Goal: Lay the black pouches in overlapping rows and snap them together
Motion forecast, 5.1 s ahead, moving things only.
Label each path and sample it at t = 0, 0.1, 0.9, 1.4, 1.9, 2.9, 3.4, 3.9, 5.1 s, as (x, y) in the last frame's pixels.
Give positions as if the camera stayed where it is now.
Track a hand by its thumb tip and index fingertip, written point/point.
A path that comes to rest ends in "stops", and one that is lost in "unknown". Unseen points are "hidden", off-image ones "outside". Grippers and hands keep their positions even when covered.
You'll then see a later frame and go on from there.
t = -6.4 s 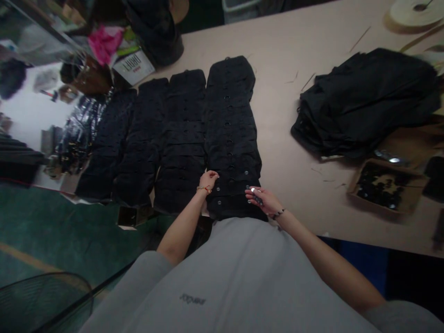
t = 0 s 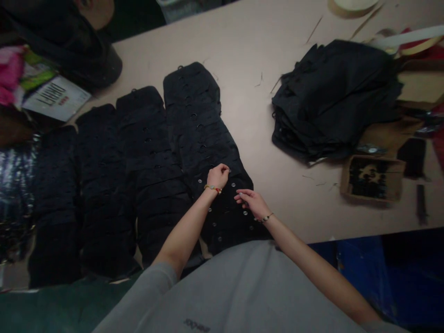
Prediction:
handful of metal snap washers: (242, 198) (244, 198) (250, 206) (252, 207) (250, 207) (235, 202) (233, 162) stops
left hand: (227, 170)/(228, 170) (228, 168)/(229, 169) (230, 168)/(230, 168) (229, 167)/(231, 167) (222, 168)/(222, 165) (199, 182)/(201, 179) (201, 178)/(200, 178) (230, 158)/(229, 156) (211, 165)/(212, 161)
right hand: (239, 194)/(237, 192) (241, 195)/(238, 192) (248, 203)/(245, 200) (250, 204)/(248, 200) (249, 203)/(246, 200) (231, 199)/(230, 200) (229, 159)/(230, 162) stops

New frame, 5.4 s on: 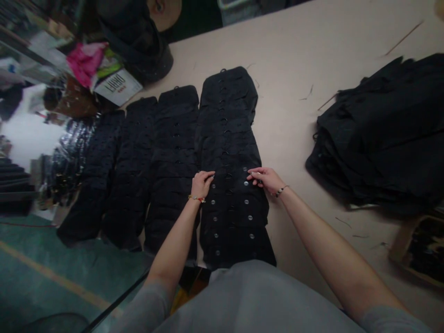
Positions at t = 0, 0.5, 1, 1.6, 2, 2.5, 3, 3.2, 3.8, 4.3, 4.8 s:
handful of metal snap washers: (253, 177) (256, 177) (256, 174) (264, 172) (285, 189) (293, 199) (282, 198) (267, 176) (251, 158) stops
left hand: (211, 178)/(213, 174) (223, 176)/(225, 169) (252, 175)/(253, 171) (240, 160)/(242, 159) (240, 160)/(241, 159) (266, 183)/(267, 186) (232, 170)/(233, 169) (207, 164)/(208, 163) (210, 161)/(211, 160) (244, 150)/(247, 150) (243, 148)/(243, 149)
right hand: (250, 174)/(248, 172) (249, 175)/(250, 175) (250, 173)/(252, 170) (259, 168)/(260, 166) (282, 176)/(281, 176) (294, 188)/(290, 188) (279, 188)/(276, 183) (264, 168)/(258, 165) (246, 151)/(243, 153) (246, 152)/(245, 157) (248, 151)/(248, 151)

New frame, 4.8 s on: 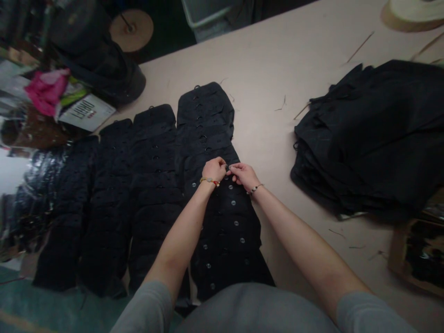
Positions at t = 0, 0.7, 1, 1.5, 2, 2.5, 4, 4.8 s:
handful of metal snap washers: (234, 172) (234, 172) (234, 172) (232, 160) (235, 161) (237, 158) (234, 161) (228, 135)
left hand: (225, 165)/(225, 166) (228, 167)/(231, 165) (212, 169)/(214, 168) (192, 173)/(194, 173) (227, 158)/(230, 155) (223, 152)/(225, 153) (193, 159)/(197, 160) (193, 157)/(197, 158)
right hand: (230, 168)/(230, 168) (228, 168)/(230, 172) (230, 167)/(228, 167) (227, 154)/(227, 155) (228, 157)/(226, 157) (234, 155)/(232, 151) (228, 154)/(227, 157) (220, 128)/(219, 131)

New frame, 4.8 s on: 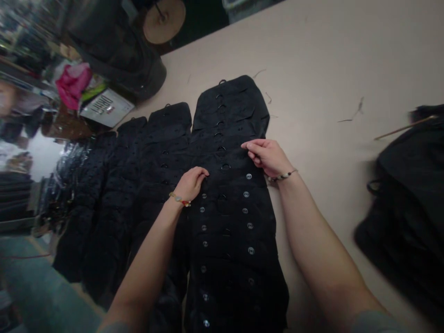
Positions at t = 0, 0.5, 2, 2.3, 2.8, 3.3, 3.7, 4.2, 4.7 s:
handful of metal snap washers: (255, 155) (258, 157) (287, 146) (273, 150) (267, 156) (267, 152) (269, 153) (276, 151) (268, 148)
round metal snap washer: hidden hidden hidden hidden hidden hidden (254, 155) (206, 161) (205, 160)
left hand: (204, 175)/(209, 176) (206, 175)/(209, 177) (255, 151)/(257, 152) (242, 157)/(244, 155) (241, 157)/(243, 157) (243, 155)/(244, 156) (253, 155)/(255, 153) (204, 159)/(205, 160) (203, 160)/(205, 162)
right hand: (245, 145)/(243, 148) (249, 146)/(246, 149) (286, 131)/(283, 130) (269, 141)/(264, 136) (258, 148)/(256, 148) (257, 151)/(256, 148) (253, 157)/(259, 153) (270, 140)/(267, 139) (263, 145)/(260, 140)

